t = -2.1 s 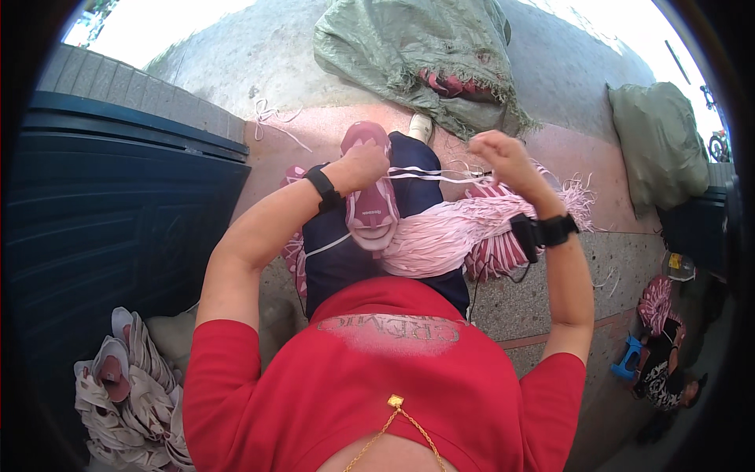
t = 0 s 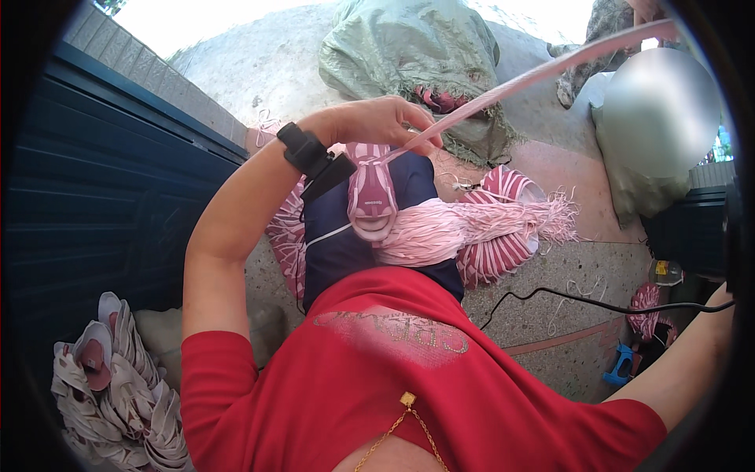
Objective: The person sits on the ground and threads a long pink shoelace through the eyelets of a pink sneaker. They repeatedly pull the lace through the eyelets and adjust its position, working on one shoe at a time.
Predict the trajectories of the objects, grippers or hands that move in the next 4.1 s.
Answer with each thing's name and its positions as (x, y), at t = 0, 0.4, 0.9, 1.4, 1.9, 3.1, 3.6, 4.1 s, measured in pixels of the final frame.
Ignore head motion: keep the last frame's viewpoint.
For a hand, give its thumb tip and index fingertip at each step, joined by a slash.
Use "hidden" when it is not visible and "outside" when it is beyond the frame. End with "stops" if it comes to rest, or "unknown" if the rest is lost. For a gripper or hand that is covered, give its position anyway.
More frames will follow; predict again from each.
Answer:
long pink shoelace: (380, 162) (351, 147) (369, 165) (367, 165) (367, 165) (375, 164) (377, 156) (386, 159)
left hand: (422, 140)/(422, 138) (64, 149)/(71, 147) (302, 145)/(311, 151) (346, 173)/(347, 179) (350, 170)/(343, 176) (370, 167)/(365, 162) (395, 140)/(391, 135) (368, 165)/(364, 163)

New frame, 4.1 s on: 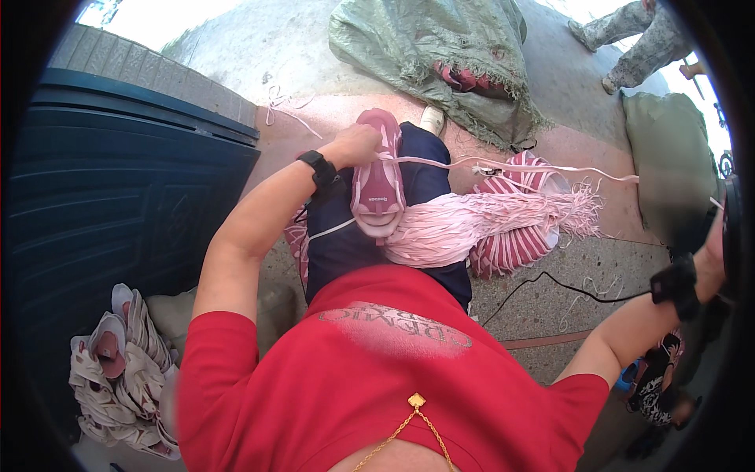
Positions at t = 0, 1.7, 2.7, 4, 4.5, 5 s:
long pink shoelace: (386, 157) (369, 159) (373, 158) (384, 160) (378, 154) (383, 159)
left hand: (373, 153)/(369, 151) (180, 64)/(176, 83) (349, 167)/(346, 170) (382, 162)/(375, 158) (392, 137)/(385, 134) (372, 149)/(371, 144)

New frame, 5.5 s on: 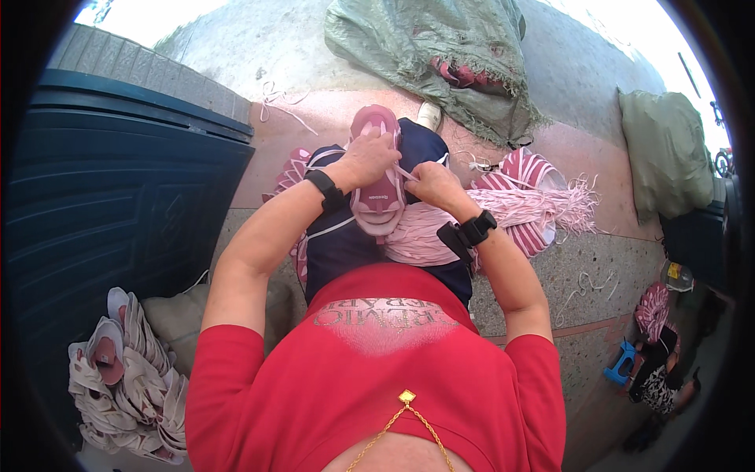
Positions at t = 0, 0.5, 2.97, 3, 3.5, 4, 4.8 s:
long pink shoelace: (394, 163) (391, 167) (379, 160) stops
left hand: (387, 162)/(392, 157) (393, 157)/(379, 159) (246, 124)/(248, 130) (265, 129)/(268, 136) (347, 161)/(351, 166) (351, 171)/(348, 173) (363, 177)/(353, 171)
right hand: (410, 185)/(415, 184) (372, 190)/(384, 192) (469, 166)/(465, 161) (452, 173)/(450, 170) (407, 169)/(406, 168) (408, 165)/(409, 164) (398, 173)/(407, 169)

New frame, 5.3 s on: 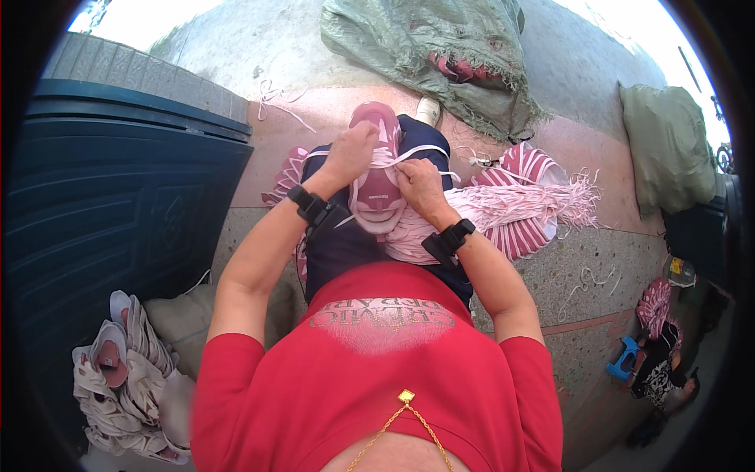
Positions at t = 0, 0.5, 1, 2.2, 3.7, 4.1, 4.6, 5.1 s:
long pink shoelace: (383, 158) (378, 152) (390, 160) (360, 166) (375, 156) stops
left hand: (376, 143)/(375, 132) (397, 122)/(392, 110) (383, 157)/(383, 147) (350, 157)/(350, 156) (368, 170)/(365, 169) (371, 171)/(365, 170) (361, 162)/(361, 170) (362, 170)/(360, 178)

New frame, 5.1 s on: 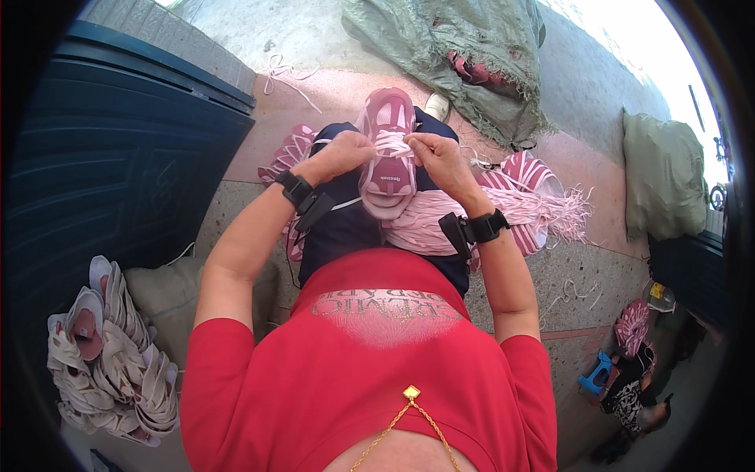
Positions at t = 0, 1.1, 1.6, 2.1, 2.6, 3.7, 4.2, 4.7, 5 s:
left hand: (375, 153)/(371, 160) (383, 157)/(377, 157) (386, 158)/(384, 160) (395, 151)/(387, 147) (394, 144)/(385, 148) (365, 138)/(366, 144) (396, 152)/(391, 152) (391, 150)/(396, 143) (391, 152)/(398, 145)
right hand: (409, 141)/(405, 141) (399, 139)/(392, 137) (395, 144)/(388, 141) (392, 101)/(390, 100) (401, 165)/(408, 161) (404, 155)/(395, 139) (414, 149)/(418, 133) (405, 140)/(397, 137) (397, 150)/(390, 148)

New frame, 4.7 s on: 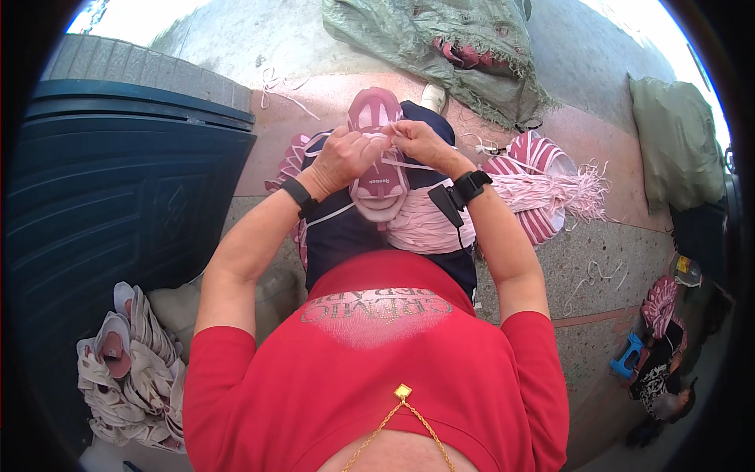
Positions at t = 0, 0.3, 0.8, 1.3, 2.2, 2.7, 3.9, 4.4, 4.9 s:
long pink shoelace: (385, 142) (381, 142) (370, 148) (369, 148) (379, 146) (377, 145) (384, 144) (392, 142) (382, 143)
left hand: (374, 153)/(377, 145) (375, 155)/(379, 146) (299, 96)/(301, 105) (124, 92)/(124, 111) (349, 164)/(345, 165) (358, 163)/(351, 161) (411, 118)/(408, 111) (422, 107)/(417, 102) (403, 105)/(401, 103)
right hand: (390, 139)/(384, 137) (382, 151)/(377, 150) (391, 145)/(383, 144) (391, 141)/(395, 133) (411, 162)/(410, 161) (404, 167)/(406, 165) (404, 172)/(399, 163) (407, 165)/(404, 163) (406, 153)/(404, 148)

